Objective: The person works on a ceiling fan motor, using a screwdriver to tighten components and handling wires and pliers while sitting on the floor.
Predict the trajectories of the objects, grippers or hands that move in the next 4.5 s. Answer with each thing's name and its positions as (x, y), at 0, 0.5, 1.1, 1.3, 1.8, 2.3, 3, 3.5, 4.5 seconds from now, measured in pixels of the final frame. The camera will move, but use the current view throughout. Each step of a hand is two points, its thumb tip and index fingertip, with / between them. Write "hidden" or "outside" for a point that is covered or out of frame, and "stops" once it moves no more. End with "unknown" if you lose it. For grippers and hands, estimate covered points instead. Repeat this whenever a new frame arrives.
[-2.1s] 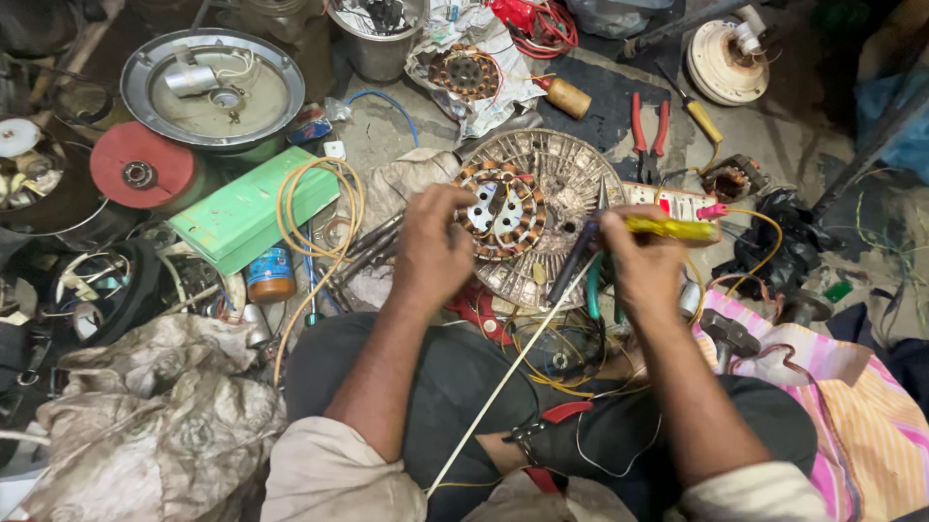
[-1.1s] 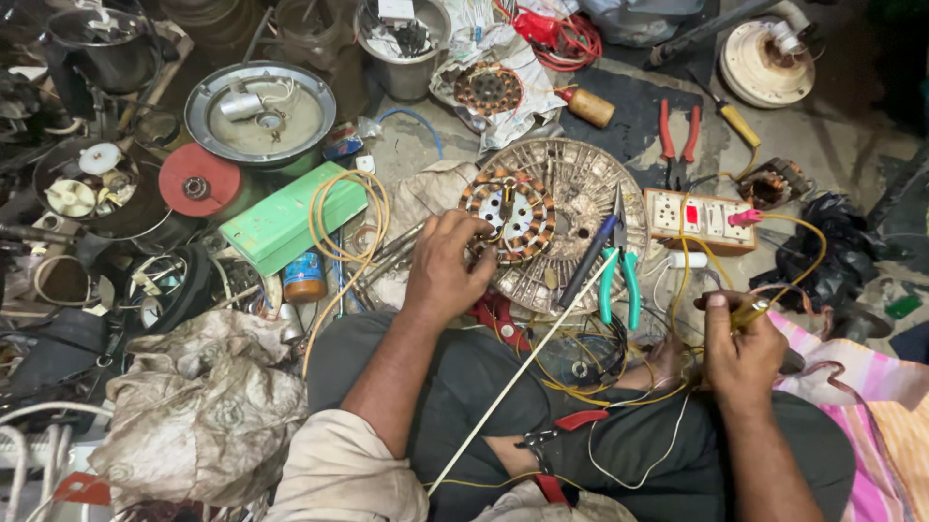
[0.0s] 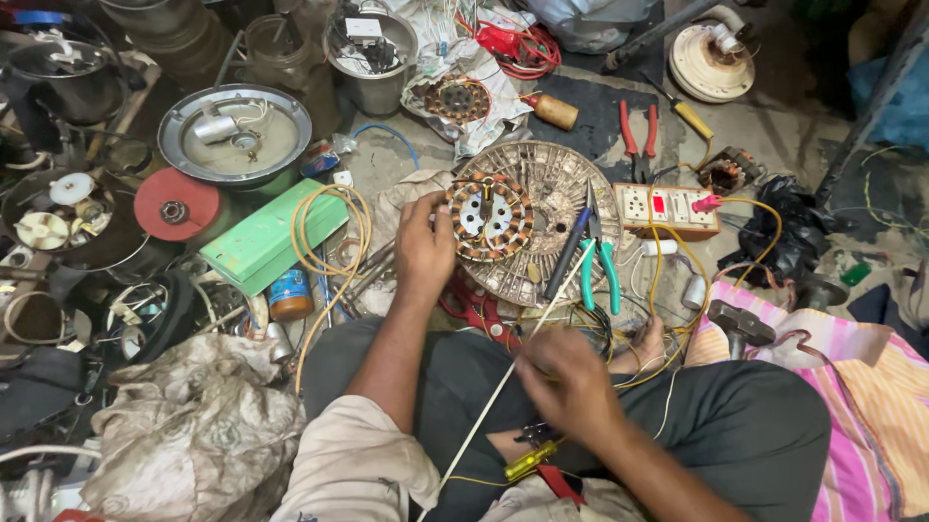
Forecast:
left hand: (441, 211)/(439, 196) (447, 212)/(436, 203) (459, 231)/(455, 208) (492, 252)/(479, 220) (474, 237)/(470, 231) (470, 233)/(470, 224) (472, 236)/(470, 225) (456, 215)/(458, 212) (476, 231)/(471, 224)
right hand: (521, 369)/(524, 357) (495, 250)/(507, 242) (513, 237)/(517, 229) (506, 239)/(513, 229) (534, 229)/(539, 211) (535, 195)/(519, 175) (520, 192)/(511, 175) (519, 197)/(513, 187) (538, 239)/(540, 232)

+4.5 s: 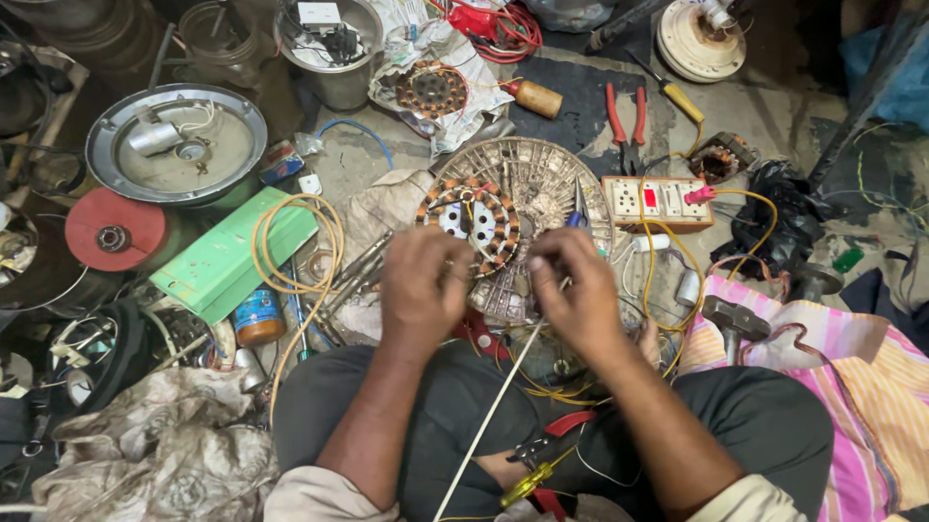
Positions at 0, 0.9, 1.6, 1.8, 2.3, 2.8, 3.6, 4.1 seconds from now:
yellow-handled tester screwdriver: (528, 483) (528, 483) (528, 483) (528, 483) (528, 483) (528, 461) (560, 199) (555, 204)
left hand: (464, 257)/(459, 251) (413, 213)/(416, 211) (390, 195)/(400, 197) (392, 196)/(404, 199) (403, 201)/(412, 201) (408, 201)/(416, 203) stops
right hand: (534, 260)/(536, 253) (536, 411)/(539, 397) (541, 448)/(541, 433) (537, 505)/(534, 499) (567, 430)/(564, 413) (564, 469)/(554, 448) (514, 197)/(520, 195) (510, 202)/(519, 206)

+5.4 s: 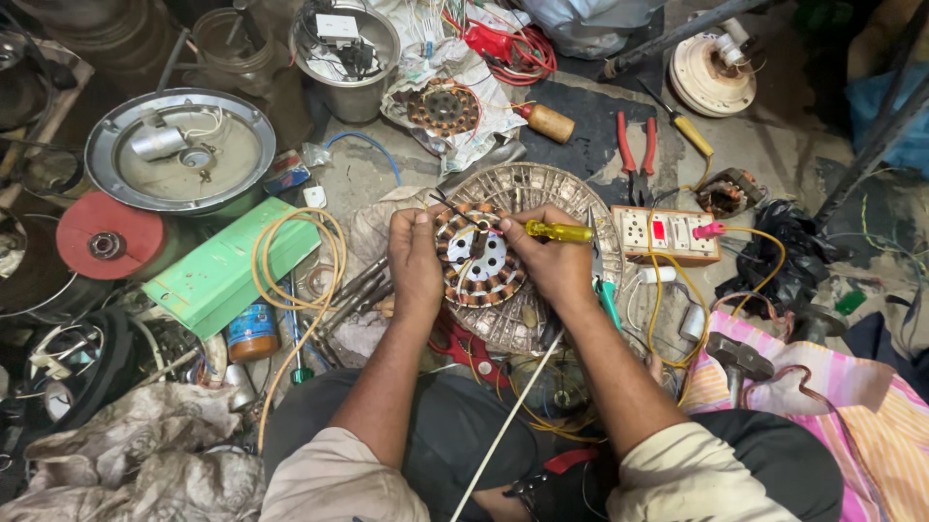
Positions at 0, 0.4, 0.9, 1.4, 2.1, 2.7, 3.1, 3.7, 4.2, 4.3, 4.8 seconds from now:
yellow-handled tester screwdriver: (550, 231) (550, 236) (552, 237) (554, 237) (554, 235) (560, 237) (561, 233) (612, 243) (593, 292) (591, 286) (566, 264)
left hand: (421, 216)/(432, 220) (421, 215)/(433, 220) (422, 213)/(434, 216) (423, 212)/(433, 217) (423, 212)/(434, 216) (425, 213)/(435, 217) (426, 211)/(435, 216) (422, 213)/(433, 216) (519, 300)/(516, 286) (513, 302)/(514, 287) (492, 285)/(488, 258)
right hand: (505, 224)/(515, 225) (506, 226)/(514, 227) (507, 226)/(513, 225) (510, 225)/(516, 226) (509, 225)/(516, 225) (511, 225)/(516, 225) (512, 225)/(518, 225) (559, 219)/(563, 223) (535, 293)/(527, 284) (532, 288)/(529, 288) (525, 275)/(532, 269)

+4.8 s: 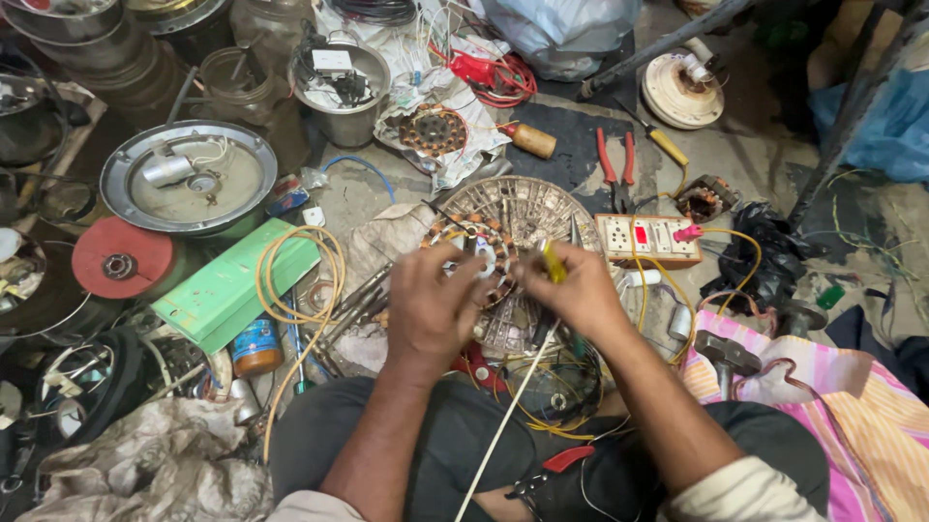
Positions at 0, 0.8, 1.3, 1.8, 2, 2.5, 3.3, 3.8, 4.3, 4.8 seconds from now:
yellow-handled tester screwdriver: (552, 261) (516, 227) (786, 334) (730, 327) (731, 319) (584, 346) (524, 287) (520, 274) stops
left hand: (485, 284)/(480, 258) (369, 226)/(373, 224) (367, 235)/(373, 227) (387, 280)/(384, 243) (393, 277)/(384, 258) (421, 294)/(409, 268) (448, 288)/(445, 278) (441, 286)/(441, 270) (472, 297)/(468, 271) (458, 293)/(457, 283)
right hand: (516, 278)/(522, 273) (497, 241)/(511, 233) (753, 319)/(733, 323) (734, 302)/(700, 304) (703, 306)/(686, 308) (559, 346)/(561, 329) (500, 291)/(507, 273) (494, 282)/(507, 271) stops

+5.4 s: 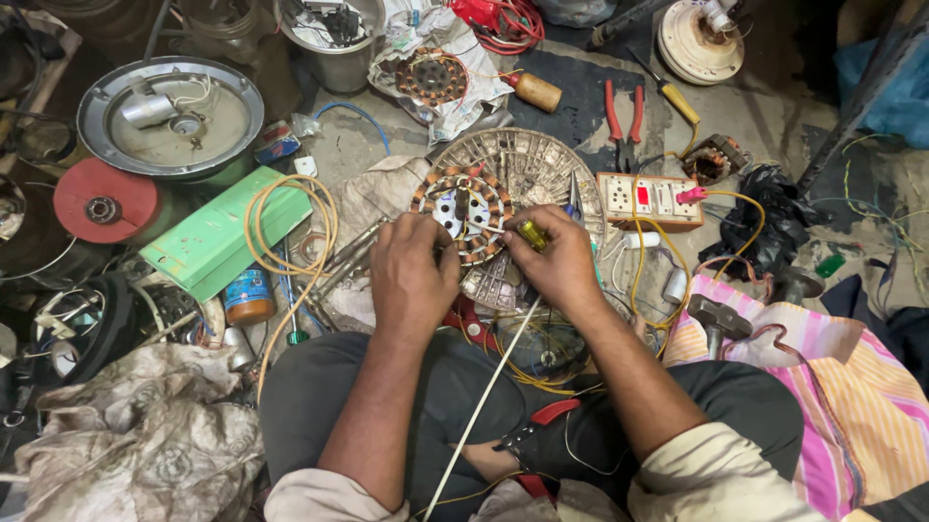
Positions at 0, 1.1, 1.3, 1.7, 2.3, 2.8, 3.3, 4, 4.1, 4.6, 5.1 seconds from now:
yellow-handled tester screwdriver: (531, 233) (471, 252) (470, 257) (467, 246) (473, 238) (506, 229) (500, 259) (571, 228) (582, 222) (680, 237) (678, 256)
left hand: (451, 248)/(442, 243) (447, 249)/(445, 229) (445, 244)/(444, 231) (446, 238)/(441, 226) (448, 239)/(444, 227) (453, 255)/(457, 239) (471, 253)/(469, 238) (478, 252)/(473, 239) (478, 253)/(476, 239) (484, 250)/(482, 239) (471, 248)/(468, 241)
right hand: (506, 237)/(513, 224) (491, 258)/(481, 236) (495, 262)/(479, 234) (494, 250)/(483, 232) (492, 237)/(492, 223) (498, 226)/(505, 217) (498, 243)/(504, 235) (557, 231)/(575, 184) (554, 240)/(556, 190) (533, 283)/(533, 260) (527, 284)/(524, 267)

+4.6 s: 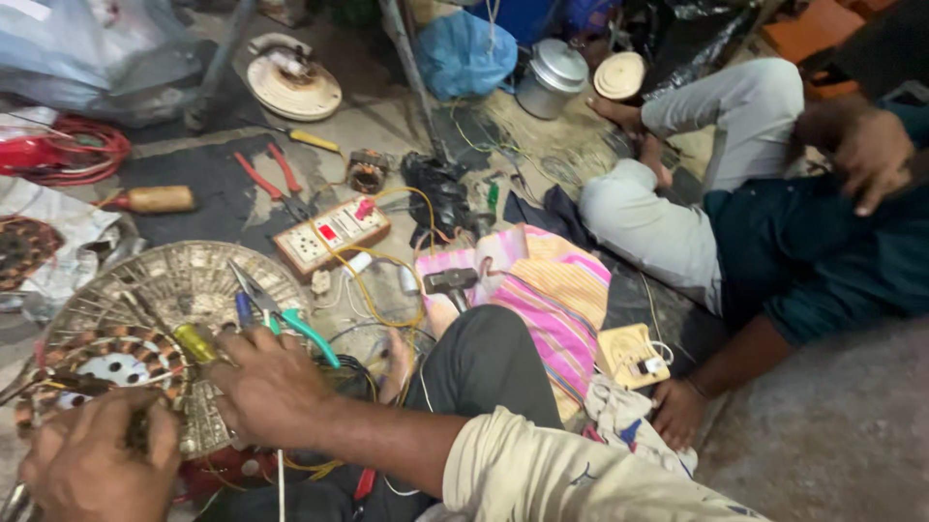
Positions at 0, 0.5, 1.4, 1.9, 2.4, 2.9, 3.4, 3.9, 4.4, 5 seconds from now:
yellow-handled tester screwdriver: (184, 336) (212, 345) outside outside outside outside outside outside hidden hidden
fan stator with copper coils and white centre: (105, 380) (104, 382) (93, 395) (91, 394) (92, 398) (97, 398) (81, 403) (86, 400) (84, 397) (77, 401)
left hand: (161, 408)/(148, 400) (148, 416)/(139, 411) (144, 398)/(137, 388) (136, 400)/(132, 383) (155, 403)/(119, 399) (159, 398)/(134, 398) (163, 395)/(130, 400) (160, 399)/(130, 402) (165, 397)/(136, 398) (168, 393)/(138, 396)
right hand: (235, 400)/(222, 379) (229, 407)/(217, 392) (188, 374)/(179, 362) (161, 397)/(162, 383) (180, 382)/(184, 373) (221, 360)/(218, 348) (163, 390)/(146, 385) (149, 351)/(129, 337) (163, 386)/(153, 377) (156, 377)/(138, 373)

